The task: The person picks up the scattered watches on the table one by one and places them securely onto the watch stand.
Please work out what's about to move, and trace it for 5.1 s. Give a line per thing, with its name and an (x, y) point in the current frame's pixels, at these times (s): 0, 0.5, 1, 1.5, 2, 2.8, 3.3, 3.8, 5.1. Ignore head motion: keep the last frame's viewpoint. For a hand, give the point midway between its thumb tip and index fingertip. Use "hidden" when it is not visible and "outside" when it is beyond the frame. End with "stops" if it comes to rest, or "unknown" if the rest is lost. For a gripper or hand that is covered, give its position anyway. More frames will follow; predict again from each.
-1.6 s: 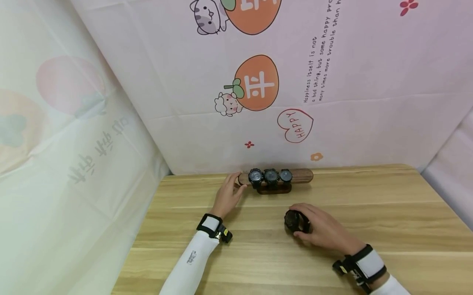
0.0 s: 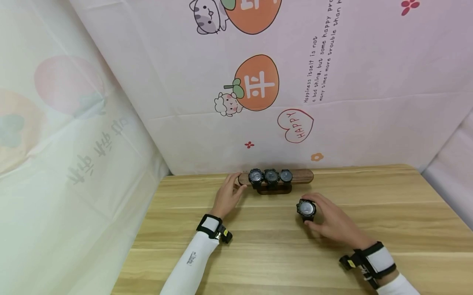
black wristwatch: (306, 209) (313, 201) (314, 194) (317, 190) (320, 186) (319, 181) (317, 180) (315, 178) (308, 176)
right hand: (308, 210) (315, 200) (317, 195) (320, 190) (323, 187) (322, 181) (321, 180) (318, 178) (311, 176)

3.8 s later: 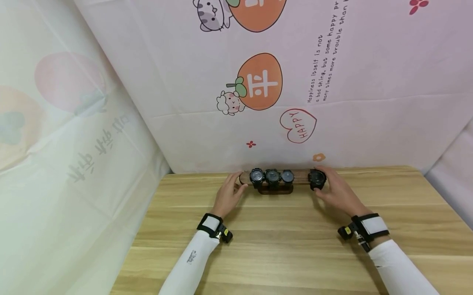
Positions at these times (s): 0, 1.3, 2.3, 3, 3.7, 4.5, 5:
black wristwatch: (317, 179) (310, 177) (305, 177) (302, 177) stops
right hand: (320, 179) (313, 177) (308, 177) stops

